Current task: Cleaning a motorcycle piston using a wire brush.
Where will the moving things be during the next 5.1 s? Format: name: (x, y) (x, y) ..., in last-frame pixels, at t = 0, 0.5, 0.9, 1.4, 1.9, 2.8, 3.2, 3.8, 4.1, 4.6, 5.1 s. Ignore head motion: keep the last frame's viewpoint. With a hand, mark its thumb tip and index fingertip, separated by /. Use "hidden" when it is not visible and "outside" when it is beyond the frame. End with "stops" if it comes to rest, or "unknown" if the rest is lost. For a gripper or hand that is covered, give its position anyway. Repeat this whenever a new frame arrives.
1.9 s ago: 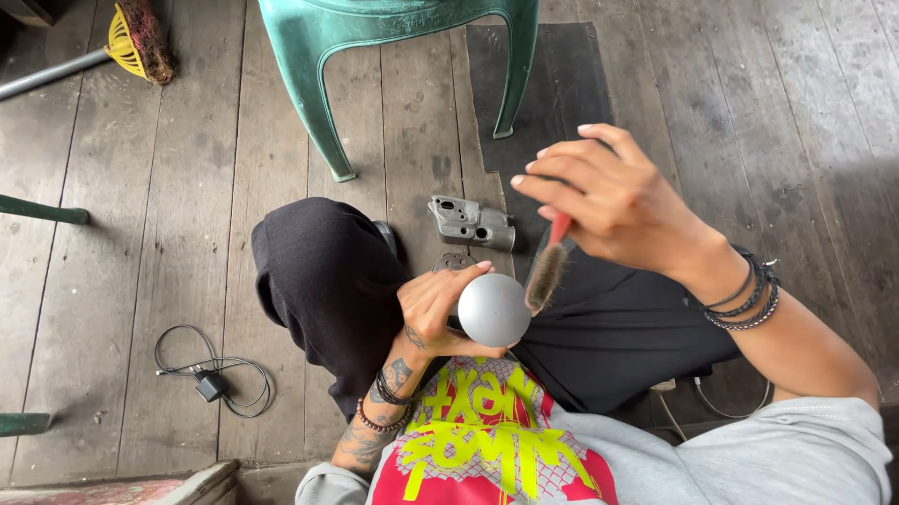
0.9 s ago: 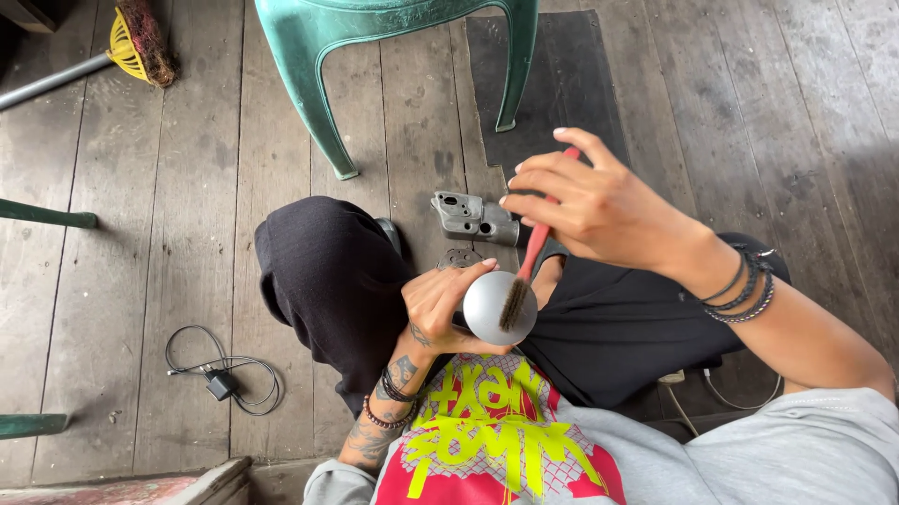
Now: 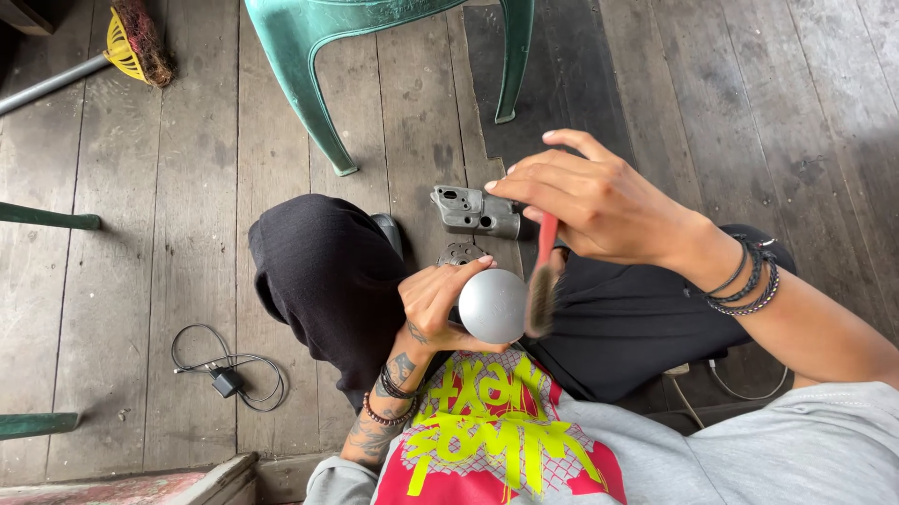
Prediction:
red-handled wire brush: (545, 252) (547, 231) (534, 231) (543, 254) (522, 236) (565, 228) (516, 236) (556, 247) (544, 260) (529, 246) (545, 241)
right hand: (531, 210)/(500, 190) (556, 187)/(510, 166) (538, 187)/(493, 171) (520, 198)/(496, 180) (521, 204)/(492, 179) (546, 179)/(513, 151) (532, 215)/(499, 189) (538, 217)/(509, 197) (537, 221)/(503, 205) (544, 215)/(504, 197) (558, 201)/(517, 184)

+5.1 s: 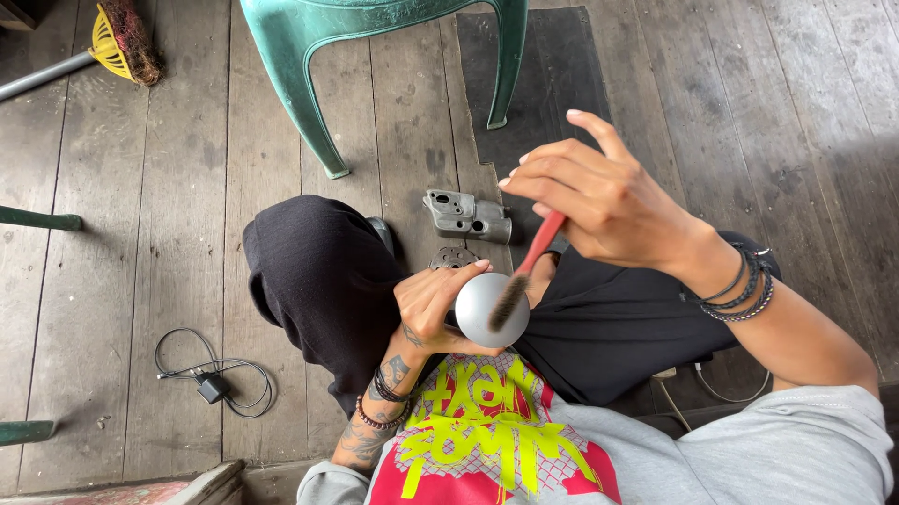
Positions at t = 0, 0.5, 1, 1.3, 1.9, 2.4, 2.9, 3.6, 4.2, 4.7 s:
silver round piston: (490, 310) (496, 313) (558, 339) (604, 359) (652, 395) (642, 391) (650, 383) (648, 358) (624, 353) (625, 352)
red-handled wire brush: (541, 241) (543, 238) (658, 277) (703, 288) (775, 313) (763, 363) (755, 336) (724, 314) (684, 290) (672, 277)
left hand: (513, 329)/(481, 262) (520, 334)/(491, 265) (580, 377)/(582, 292) (622, 426)/(639, 322) (653, 462)/(687, 363) (642, 449)/(685, 350) (644, 440)/(689, 339) (643, 419)/(681, 319) (629, 412)/(656, 310) (627, 415)/(658, 309)
right hand: (553, 202)/(513, 186) (549, 205)/(514, 182) (698, 252)/(617, 223) (738, 265)/(691, 247) (819, 274)/(774, 279) (758, 319)/(771, 313) (760, 298)/(771, 294) (724, 272)/(745, 270) (681, 245)/(703, 243) (667, 236)/(691, 236)

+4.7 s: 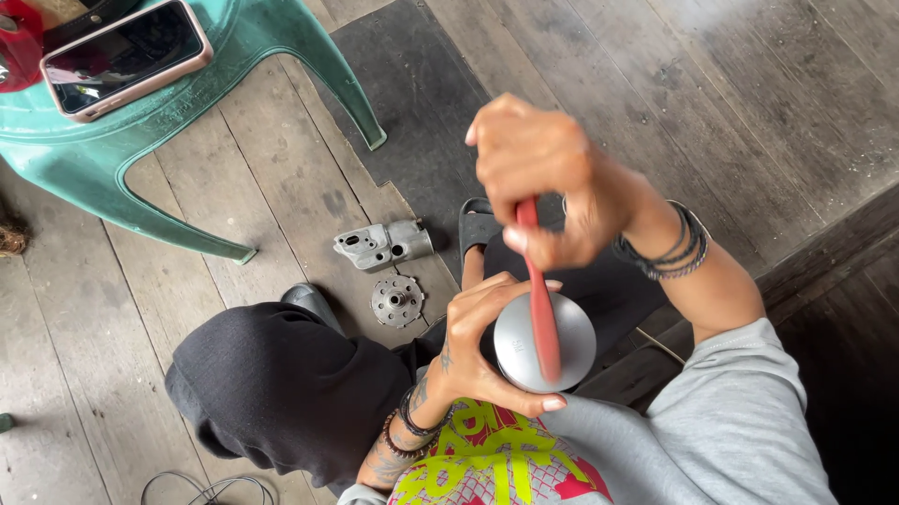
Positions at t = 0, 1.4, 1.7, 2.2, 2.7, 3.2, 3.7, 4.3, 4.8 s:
silver round piston: (541, 341) (500, 321) (492, 324) (481, 319) (506, 333) (494, 328) (505, 330) (480, 332) (489, 337)
red-handled wire brush: (535, 274) (524, 248) (508, 216) (499, 279) (488, 248) (505, 248) (519, 290) (517, 290) (510, 264)
left hand: (563, 398)/(553, 289) (535, 376)/(516, 269) (522, 383)/(503, 274) (512, 378)/(488, 271) (527, 387)/(514, 281) (520, 383)/(508, 283) (528, 378)/(515, 289) (513, 385)/(493, 285) (521, 388)/(505, 292)
right hand: (515, 236)/(536, 227) (504, 205)/(531, 199) (497, 173)/(520, 174) (470, 233)/(498, 227) (465, 209)/(489, 201) (486, 207)/(512, 203) (495, 264)/(522, 253) (496, 257)/(530, 253) (492, 222)/(522, 216)

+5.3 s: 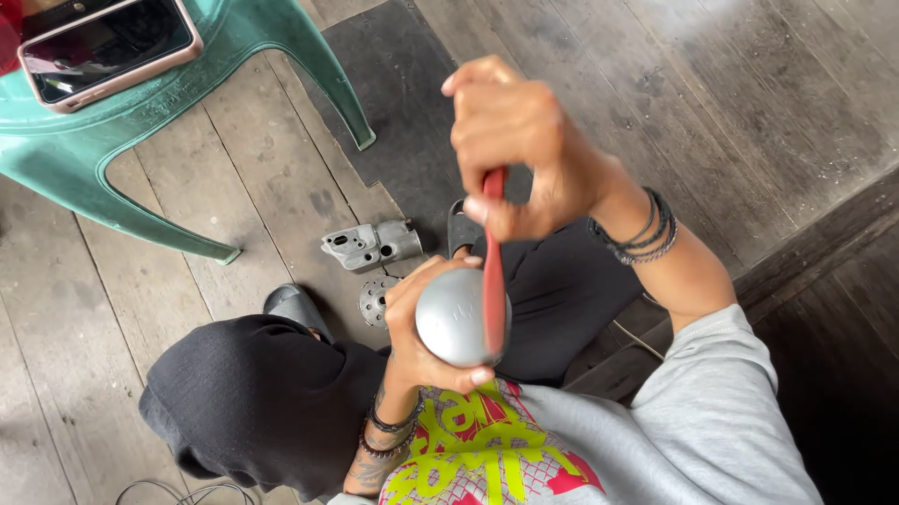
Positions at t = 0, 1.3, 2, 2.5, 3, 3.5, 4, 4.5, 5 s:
silver round piston: (462, 317) (477, 338) (494, 328) (504, 331) (501, 324) (512, 349) (498, 344) (499, 343) (501, 333)
red-handled wire brush: (493, 250) (493, 255) (509, 278) (531, 243) (531, 288) (527, 246) (538, 295) (530, 269) (538, 273)
left hand: (495, 369)/(475, 269) (509, 391)/(489, 290) (522, 377)/(506, 283) (527, 384)/(518, 283) (525, 374)/(513, 282) (536, 403)/(525, 304) (527, 394)/(515, 302) (531, 396)/(516, 303) (528, 388)/(519, 285)
right hand: (472, 202)/(503, 199) (471, 222)/(508, 209) (492, 243)/(519, 235) (519, 204)/(545, 206) (511, 265)/(538, 257) (516, 212)/(552, 212) (513, 261)/(556, 259) (512, 239)/(546, 240) (515, 244)/(561, 237)

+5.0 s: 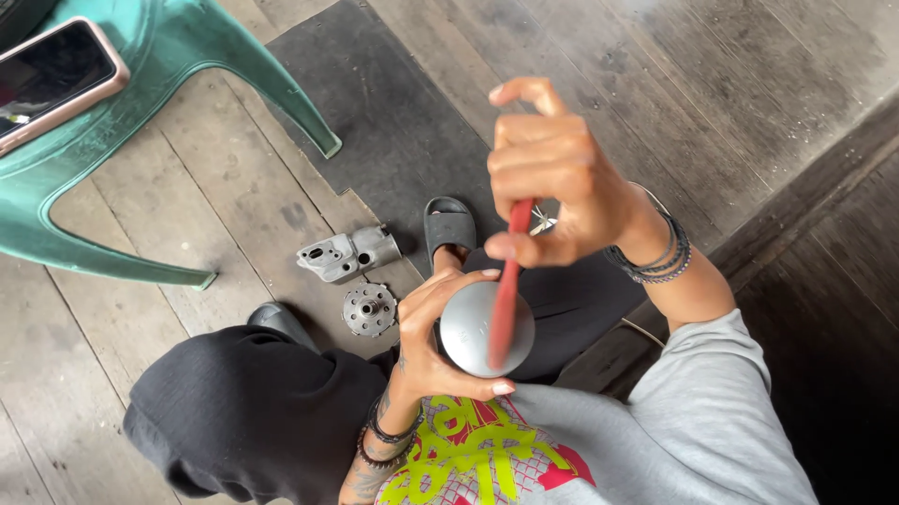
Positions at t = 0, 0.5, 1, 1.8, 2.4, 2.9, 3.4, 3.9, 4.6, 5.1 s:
silver round piston: (485, 328) (481, 324) (487, 323) (477, 329) (444, 329) (437, 337) (412, 328) (415, 329) (419, 330) (422, 336)
red-handled wire brush: (511, 267) (526, 268) (491, 219) (422, 233) (442, 291) (422, 266) (422, 240) (400, 204) (454, 231) (434, 228)
left hand: (517, 382)/(498, 278) (513, 379)/(488, 270) (512, 380)/(488, 277) (505, 384)/(476, 287) (479, 377)/(442, 284) (468, 387)/(433, 288) (453, 377)/(409, 280) (455, 380)/(416, 278) (459, 382)/(419, 279) (459, 386)/(419, 283)
right hand: (485, 240)/(532, 227) (491, 249)/(540, 227) (469, 190)/(499, 183) (392, 200)/(424, 189) (407, 265)/(434, 245) (376, 250)/(416, 226) (420, 205)/(387, 212) (449, 210)/(404, 184) (439, 186)/(389, 189) (413, 175)/(368, 181)

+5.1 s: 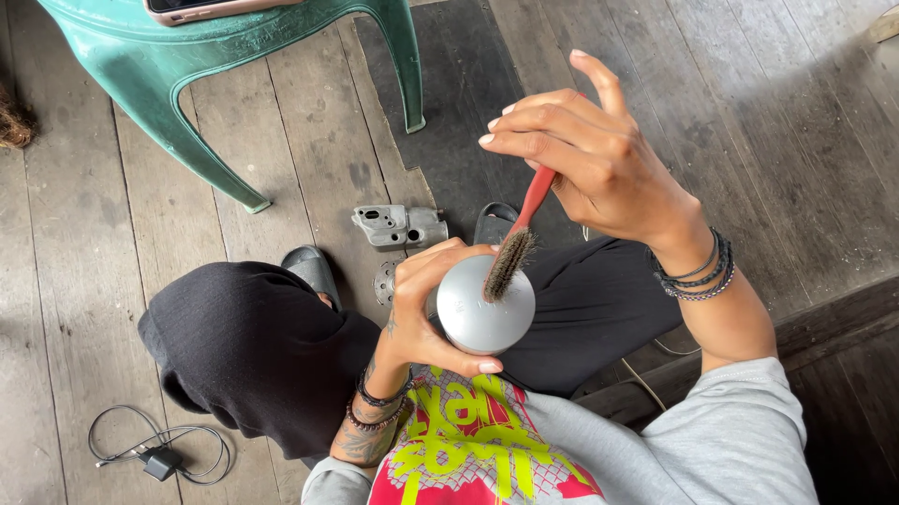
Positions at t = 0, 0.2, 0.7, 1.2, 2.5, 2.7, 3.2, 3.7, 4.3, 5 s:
silver round piston: (485, 304) (486, 304) (489, 307) (490, 307) (541, 329) (544, 334) (547, 355) (550, 349) (531, 347) (568, 344)
red-handled wire brush: (530, 210) (577, 213) (520, 211) (528, 201) (600, 268) (580, 266) (577, 273) (562, 279) (561, 278) (782, 131)
left hand: (503, 362)/(498, 256) (504, 365)/(502, 257) (503, 366)/(501, 262) (506, 365)/(501, 263) (557, 393)/(569, 293) (563, 393)/(575, 298) (570, 415)/(575, 315) (565, 405)/(572, 309) (547, 402)/(553, 306) (579, 398)/(593, 302)
right hand: (528, 157)/(491, 146) (533, 159)/(501, 124) (524, 178)/(469, 153) (533, 152)/(482, 141) (562, 211)/(541, 165) (563, 203)/(528, 183) (538, 214)/(518, 171) (544, 211)/(512, 178) (541, 208)/(507, 185) (733, 209)/(646, 210)

